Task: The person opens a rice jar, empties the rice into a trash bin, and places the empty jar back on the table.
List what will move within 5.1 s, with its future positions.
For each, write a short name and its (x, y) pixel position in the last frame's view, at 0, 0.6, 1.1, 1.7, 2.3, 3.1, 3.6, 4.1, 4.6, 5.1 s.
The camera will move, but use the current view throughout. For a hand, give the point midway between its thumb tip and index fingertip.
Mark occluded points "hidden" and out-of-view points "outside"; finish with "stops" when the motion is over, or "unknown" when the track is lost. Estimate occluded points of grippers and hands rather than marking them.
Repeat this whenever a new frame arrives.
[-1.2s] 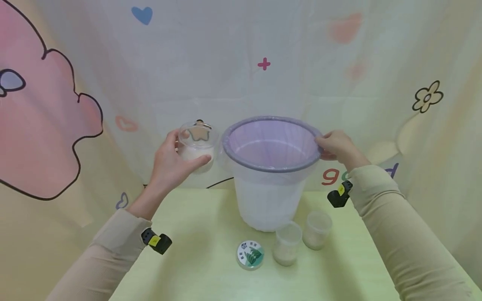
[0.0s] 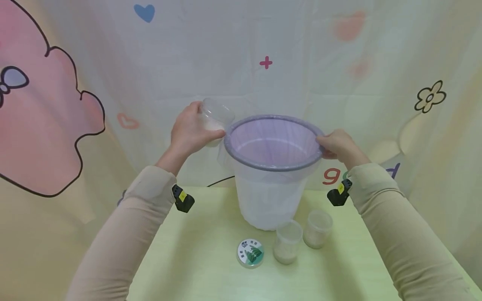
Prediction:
clear wide rice jar: (215, 121) (222, 116) (231, 115) (237, 118) (241, 123) (243, 126) stops
left hand: (217, 120) (225, 117) (234, 117) (242, 121) (246, 124) (246, 127) stops

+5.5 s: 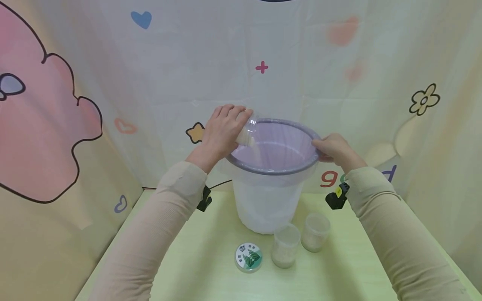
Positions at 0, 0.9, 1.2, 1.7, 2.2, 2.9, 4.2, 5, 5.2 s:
clear wide rice jar: (243, 130) (245, 129) (245, 130) (247, 130) (249, 131) (252, 133) stops
left hand: (245, 129) (247, 128) (247, 127) (248, 128) (251, 124) (252, 127) (248, 127) (252, 133) (255, 135)

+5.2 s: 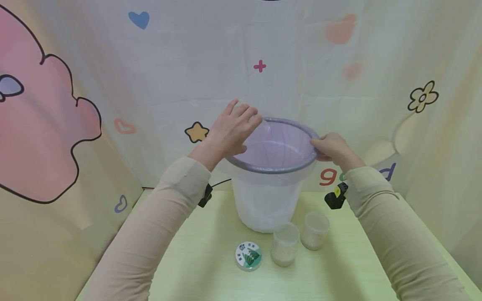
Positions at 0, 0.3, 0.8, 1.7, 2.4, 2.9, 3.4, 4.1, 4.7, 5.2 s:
left hand: (253, 134) (255, 136) (258, 132) (258, 123) (257, 119) (258, 115) (253, 114) (250, 116) stops

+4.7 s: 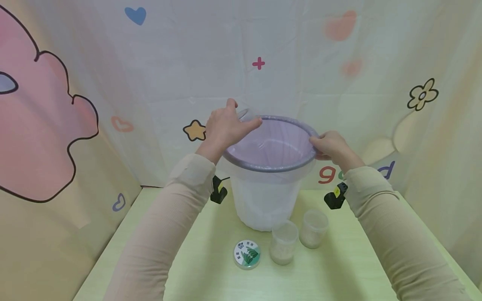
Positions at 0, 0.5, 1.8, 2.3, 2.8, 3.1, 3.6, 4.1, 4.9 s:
clear wide rice jar: (246, 129) (246, 129) (222, 113) (188, 128) (187, 159) (188, 175) (189, 200) (196, 215) (210, 227)
left hand: (249, 116) (250, 117) (219, 117) (193, 130) (189, 162) (189, 176) (191, 196) (201, 214) (211, 224)
right hand: (308, 144) (309, 144) (308, 144) (308, 144) (308, 141) (310, 140) (318, 144) (313, 167) (303, 190)

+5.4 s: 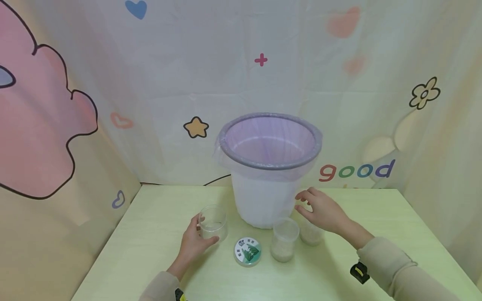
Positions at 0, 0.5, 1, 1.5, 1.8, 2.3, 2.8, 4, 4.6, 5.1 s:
frosted plastic cup of rice: (285, 239) (285, 239) (285, 239) (285, 239) (285, 239) (283, 241) (282, 240) (269, 234) (263, 235) (265, 232)
left hand: (213, 221) (209, 221) (210, 218) (222, 219) (232, 223) (248, 236) (253, 237) (263, 235) (268, 233) (270, 232)
right hand: (294, 201) (287, 210) (279, 217) (274, 223) (273, 225) (273, 228) (274, 228) (262, 225) (256, 224) (257, 221)

